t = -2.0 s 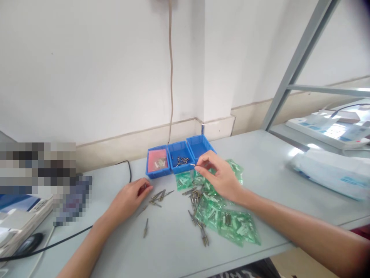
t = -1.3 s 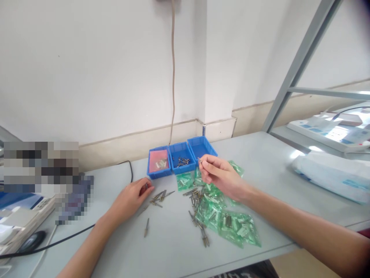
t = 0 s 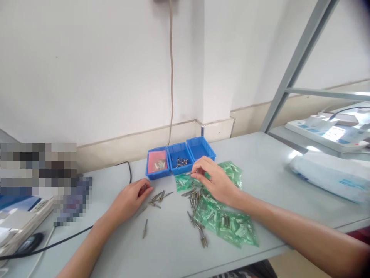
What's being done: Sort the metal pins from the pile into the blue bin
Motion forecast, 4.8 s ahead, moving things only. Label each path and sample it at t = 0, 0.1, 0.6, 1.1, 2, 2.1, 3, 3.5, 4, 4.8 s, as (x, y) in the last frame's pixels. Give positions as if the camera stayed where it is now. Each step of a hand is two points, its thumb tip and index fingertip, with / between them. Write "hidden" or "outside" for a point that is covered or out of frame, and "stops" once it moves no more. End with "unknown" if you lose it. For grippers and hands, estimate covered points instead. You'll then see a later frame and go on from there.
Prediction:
thin silver metal pin: (188, 174) (189, 172) (195, 162) (195, 161) (189, 171) (189, 170) (195, 164) (188, 174) (190, 166) (174, 194)
left hand: (151, 187)/(148, 191) (151, 187)/(148, 191) (151, 188)/(149, 191) (151, 188)/(148, 191) (152, 188)/(149, 191) (152, 188)/(149, 191) (151, 188)/(149, 191) (152, 188)/(150, 191) (159, 203)/(156, 192) (168, 197)/(170, 196)
right hand: (194, 172)/(195, 175) (193, 171)/(195, 174) (196, 163)/(197, 166) (196, 162)/(196, 168) (193, 171)/(193, 173) (193, 170)/(193, 173) (196, 162)/(198, 172) (190, 173)/(192, 177) (196, 163)/(193, 168) (183, 211)/(175, 202)

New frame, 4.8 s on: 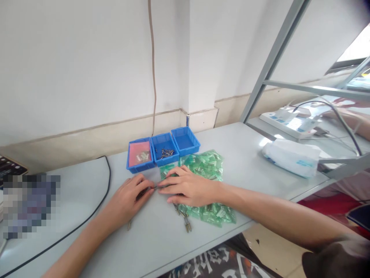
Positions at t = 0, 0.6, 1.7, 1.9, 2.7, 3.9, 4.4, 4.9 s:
thin silver metal pin: (158, 187) (157, 187) (158, 175) (163, 166) (172, 165) (170, 163) (171, 165) (177, 153)
left hand: (152, 190)/(154, 189) (147, 190)/(149, 188) (144, 191)/(146, 188) (144, 191)/(146, 188) (143, 191)/(146, 187) (142, 187)/(142, 184) (142, 187)/(142, 185) (141, 187)/(140, 186)
right hand: (168, 203)/(159, 194) (167, 197)/(160, 191) (171, 184)/(157, 180) (174, 171)/(163, 170) (175, 166)/(175, 167) (174, 165)/(173, 166) (175, 166)/(174, 165) (179, 154)/(177, 159)

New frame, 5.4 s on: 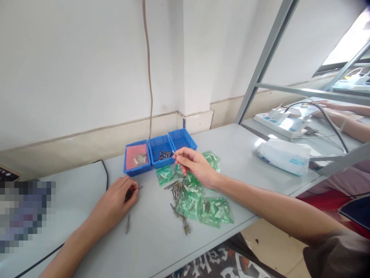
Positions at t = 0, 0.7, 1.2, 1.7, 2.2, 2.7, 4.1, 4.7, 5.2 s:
thin silver metal pin: (174, 154) (177, 155) (172, 161) (177, 152) (172, 161) (173, 161) (172, 163) (173, 161) (178, 151)
right hand: (176, 155)/(176, 159) (179, 155)/(179, 156) (176, 162)/(175, 162) (179, 154)/(177, 158) (174, 164)/(177, 163) (174, 163)/(178, 164) (174, 162)/(176, 165) (175, 160)/(174, 166) (180, 151)/(180, 159)

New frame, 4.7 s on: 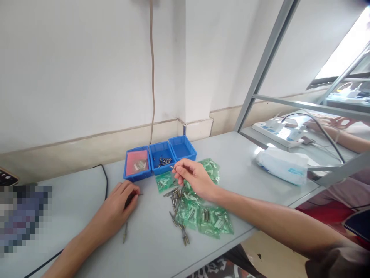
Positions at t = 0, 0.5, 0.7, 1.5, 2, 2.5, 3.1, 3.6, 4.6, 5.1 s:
thin silver metal pin: (173, 168) (179, 158) (178, 159) (172, 166) (176, 160) (171, 170) (171, 173) (172, 164) (170, 172) (174, 163)
right hand: (176, 167)/(175, 173) (180, 158)/(180, 166) (180, 159)/(180, 167) (175, 166)/(177, 173) (177, 163)/(178, 167) (171, 174)/(176, 174) (171, 175)/(175, 176) (175, 167)/(174, 171) (173, 172)/(173, 175) (176, 165)/(175, 171)

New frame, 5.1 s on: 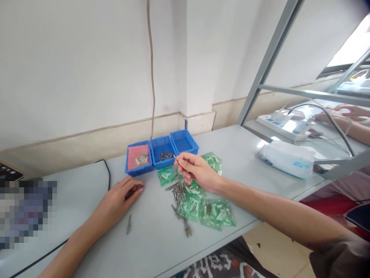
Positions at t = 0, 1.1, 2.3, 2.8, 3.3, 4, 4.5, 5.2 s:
thin silver metal pin: (175, 158) (176, 158) (180, 158) (174, 166) (176, 157) (169, 155) (172, 181) (155, 190)
dark metal pin: hidden hidden hidden hidden hidden (140, 189) (146, 188) (150, 191)
left hand: (141, 190)/(143, 187) (141, 190)/(143, 187) (141, 191)/(143, 187) (141, 190)/(143, 187) (143, 191)/(144, 187) (136, 195)/(136, 192) (141, 191)/(141, 189) (149, 191)/(149, 191)
right hand: (177, 159)/(177, 166) (179, 160)/(180, 163) (181, 154)/(183, 166) (178, 166)/(178, 167) (185, 158)/(179, 163) (178, 167)/(169, 155) (171, 185)/(174, 185) (167, 202)/(157, 198)

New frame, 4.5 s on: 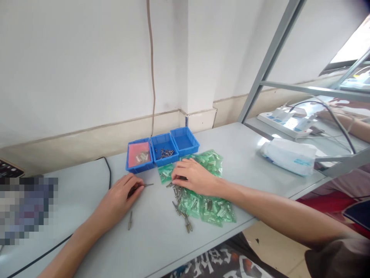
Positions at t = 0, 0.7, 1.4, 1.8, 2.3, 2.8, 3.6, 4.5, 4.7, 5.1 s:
thin silver metal pin: (172, 178) (156, 188) (162, 188) hidden hidden hidden (174, 170) (171, 167) stops
left hand: (142, 188)/(142, 186) (150, 188)/(150, 189) (147, 190)/(146, 188) (147, 190)/(145, 189) (147, 190)/(145, 188) (148, 190)/(146, 187) (145, 189)/(144, 186) (144, 187)/(144, 187) (143, 187)/(143, 187) (143, 185)/(140, 188)
right hand: (172, 183)/(175, 182) (168, 199)/(158, 195) (169, 193)/(167, 193) (168, 190)/(170, 188) (169, 189)/(174, 187) (172, 189)/(176, 187) (178, 173)/(178, 174) (175, 168)/(171, 166) stops

